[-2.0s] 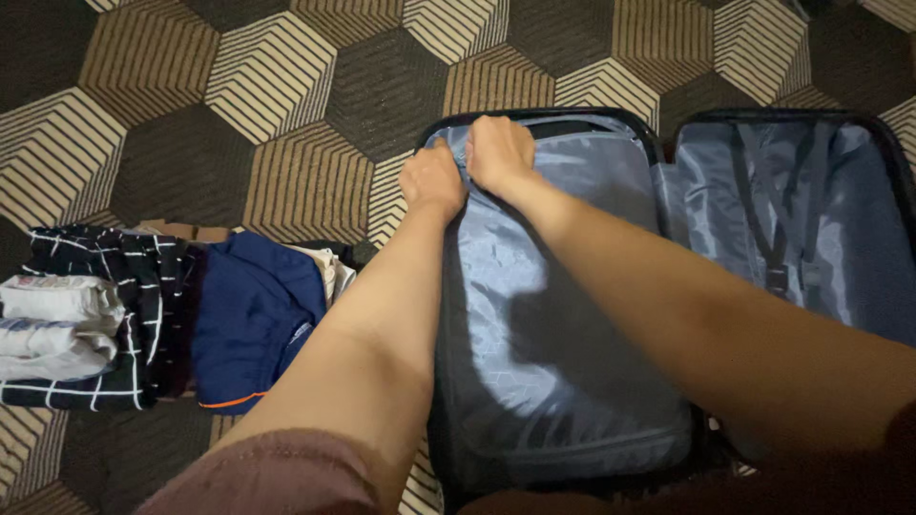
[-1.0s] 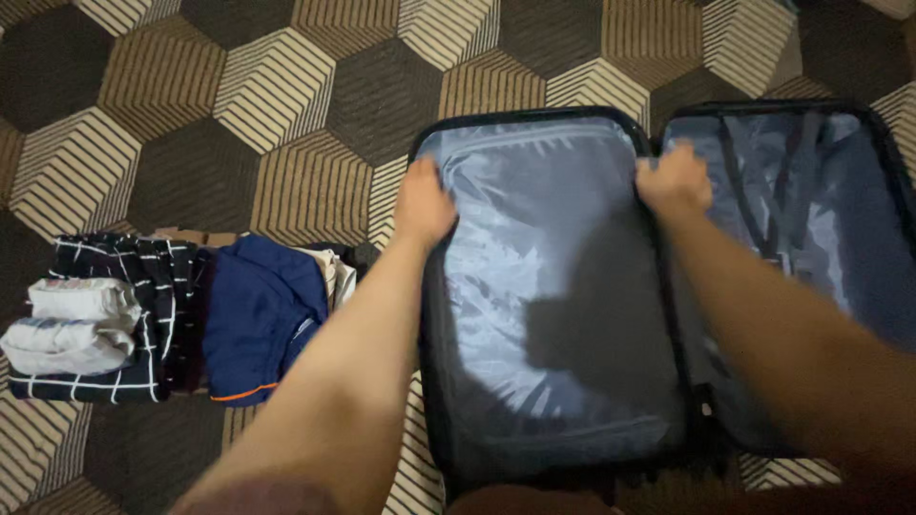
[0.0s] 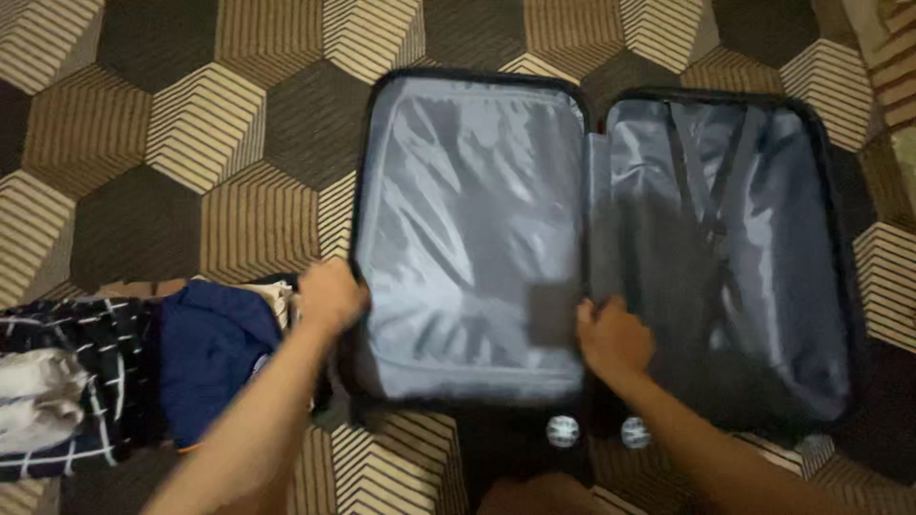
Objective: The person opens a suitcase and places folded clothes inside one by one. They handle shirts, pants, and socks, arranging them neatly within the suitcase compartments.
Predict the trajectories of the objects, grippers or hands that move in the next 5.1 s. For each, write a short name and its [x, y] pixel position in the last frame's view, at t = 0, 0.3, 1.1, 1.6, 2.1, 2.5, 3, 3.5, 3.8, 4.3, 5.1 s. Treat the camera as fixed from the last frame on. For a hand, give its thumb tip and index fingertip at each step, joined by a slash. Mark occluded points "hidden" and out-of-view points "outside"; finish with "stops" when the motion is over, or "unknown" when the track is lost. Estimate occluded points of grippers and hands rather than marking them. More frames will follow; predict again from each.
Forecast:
black wheeled suitcase with gray lining: [598, 250] [555, 234] [562, 245] stops
left hand: [357, 287]/[340, 283] [325, 158]/[305, 143] [592, 477]/[588, 458] [697, 453]/[672, 407] [676, 449]/[660, 442] outside [625, 474]/[619, 440] [616, 373]/[625, 298] [611, 379]/[618, 304] [593, 361]/[580, 318] [303, 461]/[309, 444]
right hand: [585, 303]/[607, 314] [518, 271]/[553, 280] [689, 333]/[681, 346] [696, 309]/[687, 308] [697, 413]/[683, 409] outside [690, 360]/[681, 358] [727, 236]/[758, 199] [728, 239]/[740, 224] [773, 144]/[835, 109] [398, 383]/[386, 336]

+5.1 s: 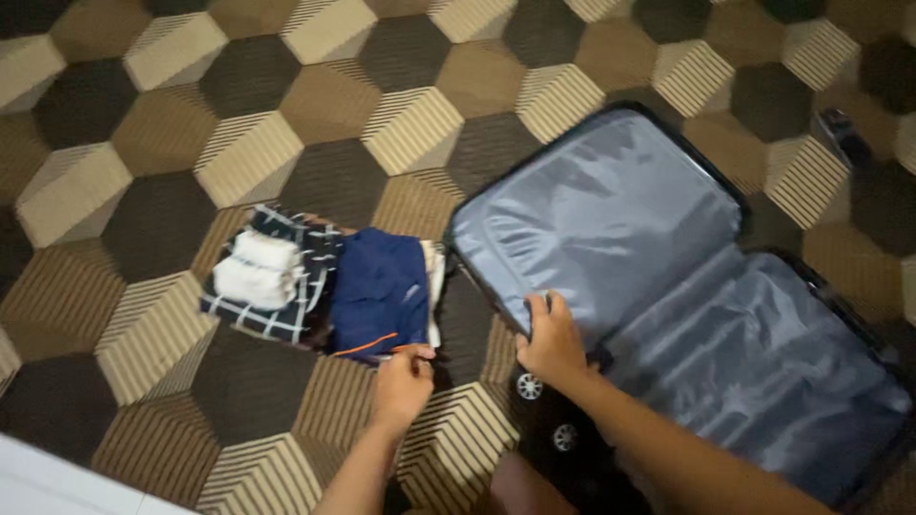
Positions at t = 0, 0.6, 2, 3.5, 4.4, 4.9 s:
white rolled socks: [266, 252] [266, 252] outside outside stops
blue and red patterned rolled socks: [252, 283] [252, 283] [252, 283] [252, 283] [262, 446] outside
black checked folded pants: [275, 278] [275, 278] [245, 322] outside stops
light gray folded shirt: hidden hidden hidden [209, 377] outside outside
left hand: [422, 361]/[429, 354] [336, 359]/[330, 356] [264, 501]/[260, 490] [245, 505]/[243, 497] [350, 502]/[352, 458] [360, 501]/[338, 476]
right hand: [519, 336]/[527, 296] [319, 325]/[323, 272] [252, 409]/[229, 347] [271, 382]/[261, 348] outside [398, 497]/[403, 485]

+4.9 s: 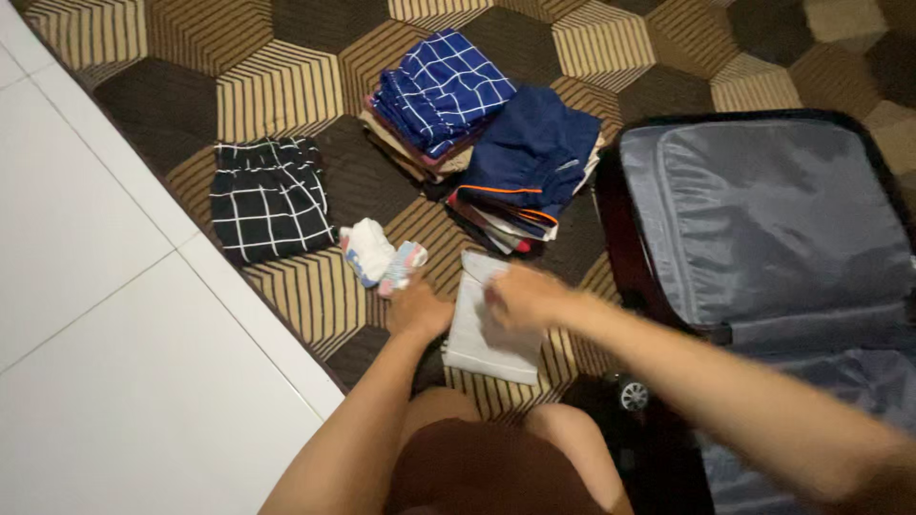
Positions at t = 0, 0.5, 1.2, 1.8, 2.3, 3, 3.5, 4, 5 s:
blue and red patterned rolled socks: [402, 267] [380, 273] [380, 273] [380, 273] [380, 273] [380, 273] [380, 273] [380, 273] [360, 259]
blue checked folded pants: [442, 92] [459, 68] [394, 107] [250, 158] [245, 151] stops
maroon folded shirt: hidden hidden [477, 89] [449, 99] [455, 91] [459, 255] [501, 301] [499, 301] [450, 271]
left hand: [440, 303]/[423, 275] [411, 295]/[413, 294] [402, 159]/[396, 155] [260, 160]/[255, 194] [384, 153]/[406, 156] [435, 272]/[438, 223] [464, 303]/[465, 267] [449, 302]/[455, 269] [397, 291]/[375, 275]
right hand: [497, 310]/[502, 305] [432, 144]/[439, 79] [423, 156]/[426, 115] [421, 151]/[430, 113] [464, 110]/[466, 100] [529, 248]/[517, 263] [528, 306]/[526, 272] [526, 310]/[526, 274] [465, 250]/[469, 244]

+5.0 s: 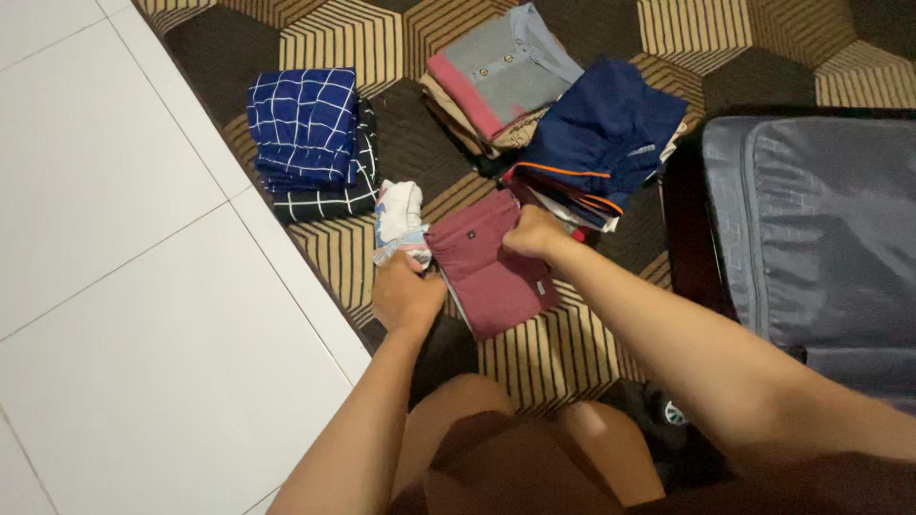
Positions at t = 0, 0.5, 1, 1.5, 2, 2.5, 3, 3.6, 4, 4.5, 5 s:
white rolled socks: [398, 212] [400, 210] [281, 276] stops
blue and red patterned rolled socks: [402, 250] [295, 307] [198, 358] stops
gray buttoned shirt with pink stripe: [502, 72] [509, 66] [512, 43] [364, 246] [454, 245] [462, 260] [471, 268] stops
khaki folded pants: [472, 127] [472, 127] [472, 127] [472, 127] [472, 127] [472, 127] [472, 127] [481, 61] [496, 47] [265, 32] [284, 127]
brown printed T-shirt: hidden hidden hidden hidden hidden hidden hidden hidden [385, 55] [385, 55] [458, 62]
left hand: [436, 281]/[414, 263] [407, 241]/[412, 197] [396, 233]/[379, 214] [333, 229]/[359, 214] [440, 238]/[440, 219] [445, 257]/[429, 239] [396, 281]/[336, 253] [429, 312]/[334, 247] [433, 309]/[339, 246] [429, 307]/[335, 244] [426, 306]/[331, 245]
right hand: [507, 242]/[512, 236] [481, 123]/[496, 93] [515, 77]/[518, 72] [478, 281]/[420, 250] [513, 255]/[502, 230] [521, 269]/[503, 245] [478, 180]/[477, 138] [483, 128]/[491, 87] [524, 59]/[532, 41] [278, 116]/[278, 34] [436, 134]/[446, 77]

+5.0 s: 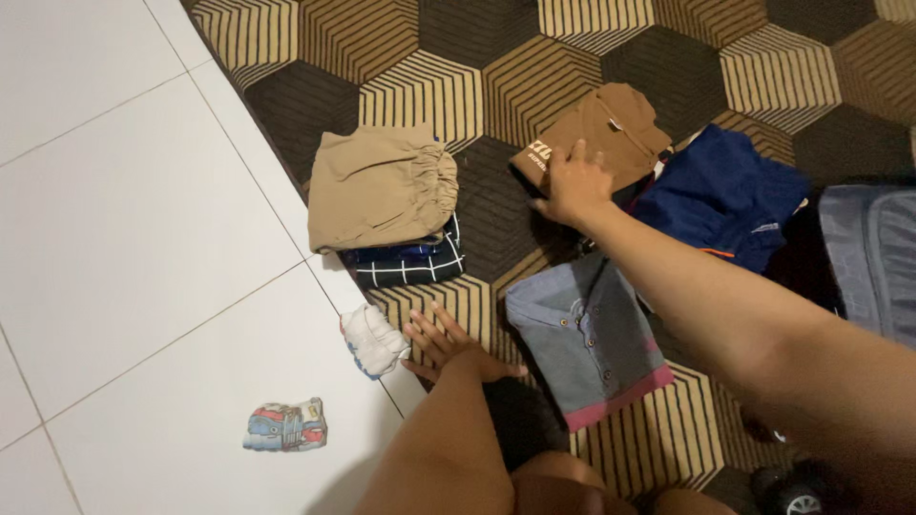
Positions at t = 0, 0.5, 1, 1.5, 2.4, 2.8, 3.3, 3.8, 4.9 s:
brown printed T-shirt: [594, 143] [592, 121] [620, 415] [657, 396] [588, 322] [608, 325] [578, 320] [571, 324] [589, 337]
left hand: [526, 372]/[429, 303] [499, 364]/[429, 308] [501, 299]/[550, 305] [616, 350]/[619, 321] [636, 329]/[652, 289] [605, 330]/[606, 305] [596, 334]/[608, 284] [635, 361]/[618, 290] [559, 323]/[519, 239]
right hand: [539, 198]/[553, 145] [573, 136]/[569, 126] [585, 411]/[559, 376] [756, 295]/[662, 300] [632, 322]/[632, 309] [636, 324]/[641, 276] [623, 320]/[607, 294] [601, 351]/[596, 325] [595, 306]/[590, 298]

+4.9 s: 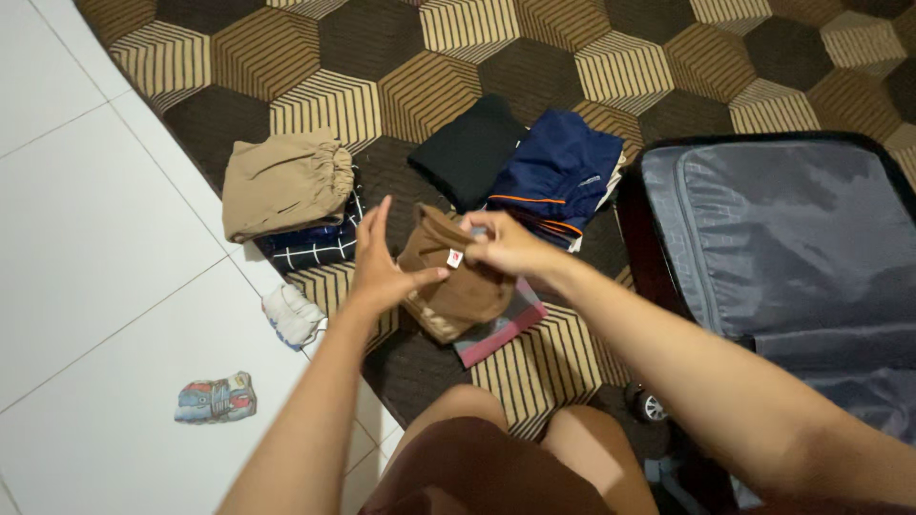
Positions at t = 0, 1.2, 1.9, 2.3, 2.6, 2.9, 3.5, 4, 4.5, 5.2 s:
gray buttoned shirt with pink stripe: [494, 308] [458, 282] [446, 230] [413, 258] [413, 263] [408, 273] [413, 263] [413, 263] [413, 263] [424, 261]
brown printed T-shirt: [452, 275] [340, 311] [386, 292] stops
black folded garment: [468, 150] [468, 150] [468, 150] [468, 150] [468, 150] [468, 150] [456, 127] [455, 99] [258, 160] [281, 168]
left hand: [437, 273]/[394, 204] [306, 293]/[337, 286] [360, 252]/[360, 265] [372, 252]/[372, 250] [388, 274]/[366, 261] [386, 282]/[363, 270] [360, 324]/[336, 276] [358, 326]/[337, 274] [353, 325]/[348, 278] [375, 324]/[380, 318]
right hand: [468, 256]/[462, 249] [473, 288]/[467, 276] [480, 236]/[463, 220] [441, 254]/[424, 233] [444, 259]/[427, 237] [441, 268]/[433, 242] [421, 172]/[443, 134] [439, 123]/[452, 104] [300, 224]/[265, 174] [454, 313]/[432, 287]

